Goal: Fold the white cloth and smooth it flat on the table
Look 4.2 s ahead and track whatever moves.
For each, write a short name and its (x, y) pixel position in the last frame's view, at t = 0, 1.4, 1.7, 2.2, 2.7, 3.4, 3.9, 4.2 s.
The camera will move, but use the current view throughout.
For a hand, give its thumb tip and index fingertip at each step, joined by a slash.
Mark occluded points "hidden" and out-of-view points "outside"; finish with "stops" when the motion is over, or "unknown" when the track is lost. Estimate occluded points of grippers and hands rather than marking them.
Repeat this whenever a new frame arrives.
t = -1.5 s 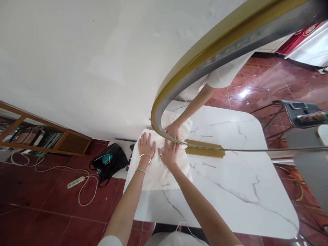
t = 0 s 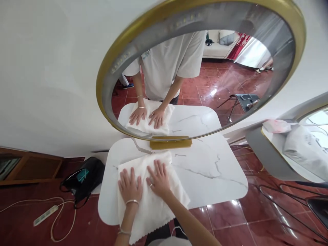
white cloth: (150, 197) (241, 188) (237, 202) (203, 203) (259, 180) (223, 109) (226, 107) (219, 76)
left hand: (138, 176)/(133, 169) (216, 163)/(219, 162) (216, 174)/(219, 177) (183, 175)/(188, 177) (209, 137)/(180, 137) (273, 84)/(260, 76) (283, 66)/(263, 67) (228, 0)/(216, 8)
right hand: (148, 178)/(148, 167) (225, 164)/(220, 159) (232, 180)/(226, 178) (240, 190)/(235, 187) (314, 157)/(300, 151) (244, 110)/(252, 100) (259, 95)/(257, 89) (258, 33)/(254, 25)

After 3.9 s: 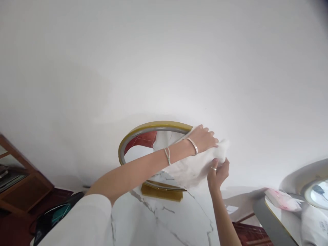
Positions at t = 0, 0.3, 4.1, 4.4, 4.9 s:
white cloth: (197, 163) (181, 145) (182, 144) (187, 143) (197, 141)
left hand: (217, 146)/(212, 143) (176, 125)/(178, 122) (166, 141)/(154, 134) unknown
right hand: (217, 159)/(220, 155) (194, 133)/(196, 128) unknown

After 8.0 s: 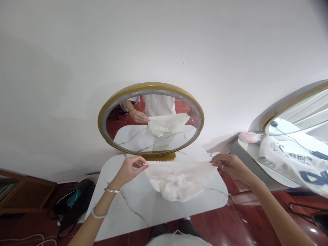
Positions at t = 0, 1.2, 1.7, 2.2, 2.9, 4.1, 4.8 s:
white cloth: (179, 179) (191, 178) (190, 169) (198, 170) (192, 167) (189, 181) (154, 188)
left hand: (149, 165)/(146, 166) (177, 162)/(176, 154) (180, 150)/(175, 147) (191, 151)/(190, 146) (186, 150)/(186, 145) (169, 159)/(164, 158) (148, 167)/(139, 161)
right hand: (213, 162)/(211, 164) (193, 159)/(193, 152) (182, 153)/(182, 147) (191, 151)/(190, 145) (195, 162)/(194, 154) (191, 171)/(191, 161) (155, 173)/(155, 162)

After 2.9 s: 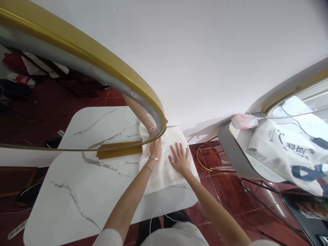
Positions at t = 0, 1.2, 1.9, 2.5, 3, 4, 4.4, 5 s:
white cloth: (165, 161) (156, 181) (113, 189) (85, 181) (65, 206) (94, 188) (104, 209) (131, 185)
left hand: (160, 141)/(161, 134) (134, 155)/(131, 152) (110, 163)/(100, 157) (86, 155)/(77, 149) (54, 183)/(45, 178) (93, 171)/(87, 161) (103, 207)/(102, 193) (131, 176)/(126, 162)
right hand: (170, 155)/(171, 145) (162, 167)/(164, 155) (118, 171)/(116, 160) (91, 164)/(94, 153) (68, 194)/(66, 181) (94, 181)/(95, 169) (102, 219)/(102, 202) (130, 178)/(130, 167)

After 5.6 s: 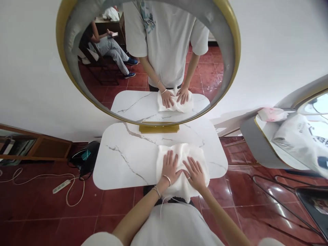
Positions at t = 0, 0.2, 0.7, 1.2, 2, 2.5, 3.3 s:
white cloth: (181, 169) (193, 163) (194, 165) (189, 181) (174, 177) (192, 71) (196, 86)
left hand: (183, 170)/(178, 154) (191, 159)/(187, 151) (181, 147)/(183, 145) (186, 169)/(186, 169) (135, 152)/(141, 157) outside (242, 30)/(222, 35)
right hand: (185, 171)/(183, 161) (197, 165)/(197, 155) (199, 166)/(198, 158) (190, 172)/(188, 170) (225, 161)/(221, 159) (248, 39)/(253, 32) (237, 75)/(230, 82)

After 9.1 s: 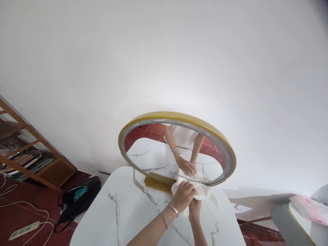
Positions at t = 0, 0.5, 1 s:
white cloth: (195, 191) (180, 212) outside
left hand: (195, 193)/(197, 197) (163, 217)/(168, 216) (154, 229)/(163, 205)
right hand: (190, 194)/(190, 189) (199, 229)/(206, 215) outside/(205, 241)

